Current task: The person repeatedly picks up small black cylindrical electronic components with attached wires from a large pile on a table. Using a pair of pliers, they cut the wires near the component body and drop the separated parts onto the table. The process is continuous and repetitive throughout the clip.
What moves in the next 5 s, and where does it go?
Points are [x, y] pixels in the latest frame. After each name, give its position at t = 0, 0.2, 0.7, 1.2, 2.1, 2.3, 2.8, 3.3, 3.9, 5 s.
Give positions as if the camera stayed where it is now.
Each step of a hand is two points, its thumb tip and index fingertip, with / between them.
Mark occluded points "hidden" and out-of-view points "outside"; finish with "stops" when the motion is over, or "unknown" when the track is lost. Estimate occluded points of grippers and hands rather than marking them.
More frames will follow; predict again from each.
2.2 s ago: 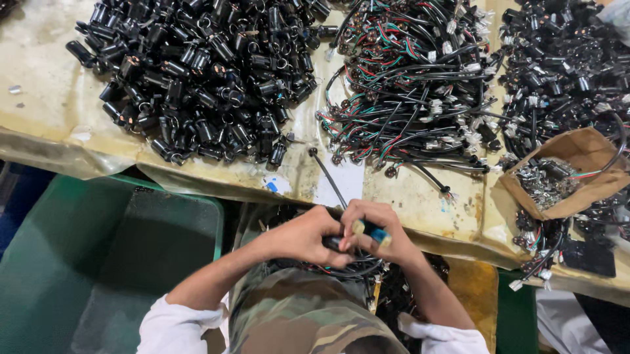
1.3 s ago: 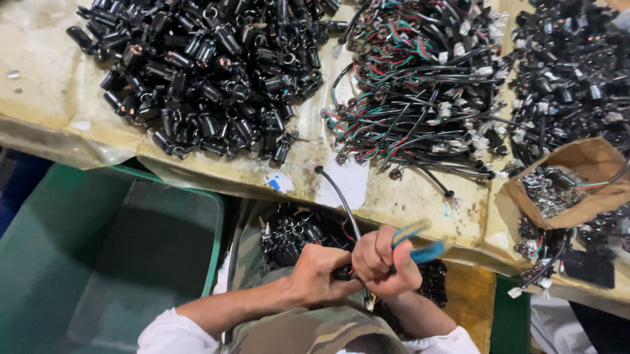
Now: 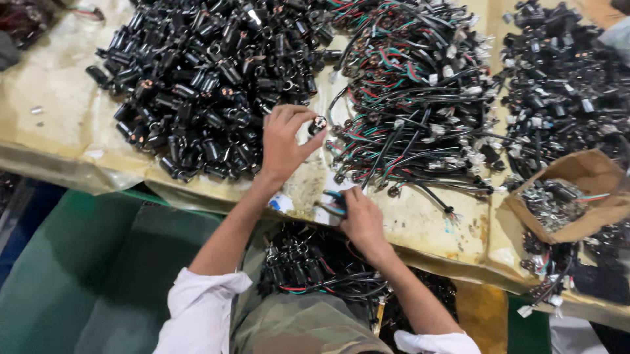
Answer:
blue-handled pliers: [335, 205] [335, 203] [310, 152] [386, 144] [379, 220] [378, 223] [363, 223] [359, 227] [359, 226] [359, 262]
black cylindrical component: [317, 125] [303, 195] [266, 240] [275, 237] [337, 223] [338, 226] [326, 214] [325, 218] [325, 223] [280, 194]
left hand: [319, 136]/[311, 121] [317, 200]/[308, 183] [266, 242]/[280, 242] [282, 240]/[289, 240] [334, 234]/[345, 205] [334, 238]/[349, 215] [322, 228]/[348, 202] [322, 229]/[348, 210] [318, 230]/[341, 211] [281, 199]/[285, 185]
right hand: [346, 214]/[343, 195] [341, 210]/[342, 195] [302, 159]/[314, 140] [359, 139]/[373, 130] [351, 224]/[365, 221] [352, 222]/[362, 220] [339, 223]/[344, 211] [342, 225]/[340, 216] [341, 226]/[338, 220] [344, 274]/[342, 271]

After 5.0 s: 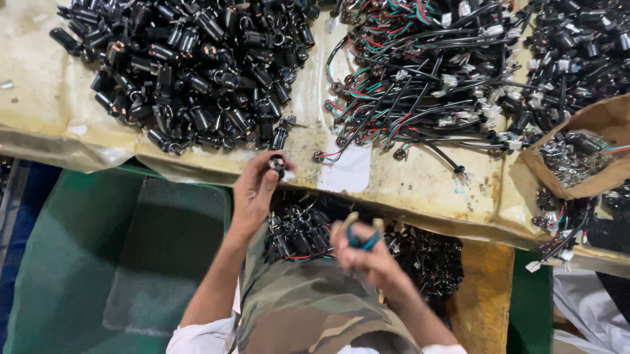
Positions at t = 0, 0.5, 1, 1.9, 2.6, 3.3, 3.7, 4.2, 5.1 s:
blue-handled pliers: [362, 236] [333, 169] [364, 229] [407, 238] [372, 104] [329, 188] [408, 199] [384, 224] [366, 218]
black cylindrical component: [277, 165] [294, 184] [332, 240] [354, 275] hidden hidden hidden hidden hidden
black cable with colored wires: [353, 136] [358, 141] [337, 186] [358, 210] hidden hidden hidden hidden hidden
black cylindrical component: [280, 137] [280, 137] [280, 137] [280, 137] [280, 137] [326, 162] [340, 169] [330, 207] [340, 190]
black cable with colored wires: hidden hidden hidden hidden hidden hidden [415, 137] [365, 175] [340, 158]
left hand: [278, 171]/[282, 155] [298, 179]/[307, 181] [344, 254]/[345, 235] [362, 286]/[349, 275] [314, 239]/[330, 215] [332, 157]/[335, 138] [356, 185]/[358, 168] [333, 196]/[338, 206] [345, 197]/[357, 174]
right hand: [346, 248]/[345, 244] [338, 176]/[335, 159] [349, 244]/[355, 226] [432, 213]/[408, 243] [366, 110]/[371, 103] [340, 194]/[338, 175] [374, 188]/[387, 186] [363, 218]/[369, 214] [343, 211]/[346, 209]

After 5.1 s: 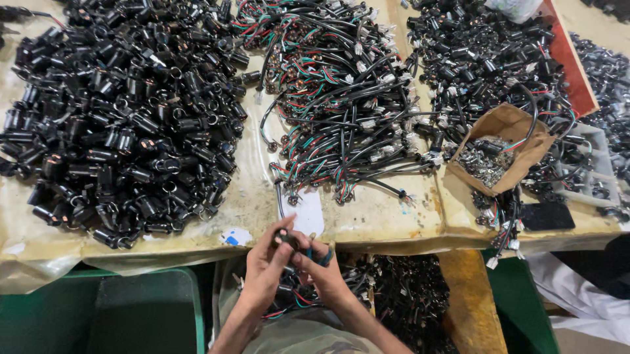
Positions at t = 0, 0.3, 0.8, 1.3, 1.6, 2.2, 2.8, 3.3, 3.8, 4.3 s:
blue-handled pliers: [319, 257] [313, 269] [341, 257] [322, 292] [325, 269] [388, 234] [288, 159] [289, 219] [295, 216] [317, 274]
black cylindrical component: [285, 239] [284, 244] [249, 234] [295, 304] [287, 288] [269, 307] hidden hidden hidden hidden
black cable with colored wires: [281, 208] [302, 218] [285, 230] [295, 233] [304, 228] [318, 277] hidden hidden hidden hidden
black cylindrical component: hidden hidden hidden hidden hidden hidden hidden [234, 193] [279, 254] [299, 297]
left hand: [288, 245]/[295, 220] [271, 233]/[291, 240] [274, 243]/[273, 228] [309, 310]/[302, 301] [305, 297]/[298, 287] [295, 316]/[304, 304] [218, 202]/[204, 187] [247, 197]/[228, 180] [299, 266]/[288, 249] [315, 299]/[309, 289]
right hand: [296, 257]/[299, 254] [296, 261]/[302, 257] [323, 252]/[327, 254] [309, 304]/[301, 293] [306, 273]/[317, 273] [363, 241]/[356, 240] [273, 146]/[274, 143] [292, 224]/[288, 207] [302, 223]/[299, 206] [307, 295]/[305, 275]

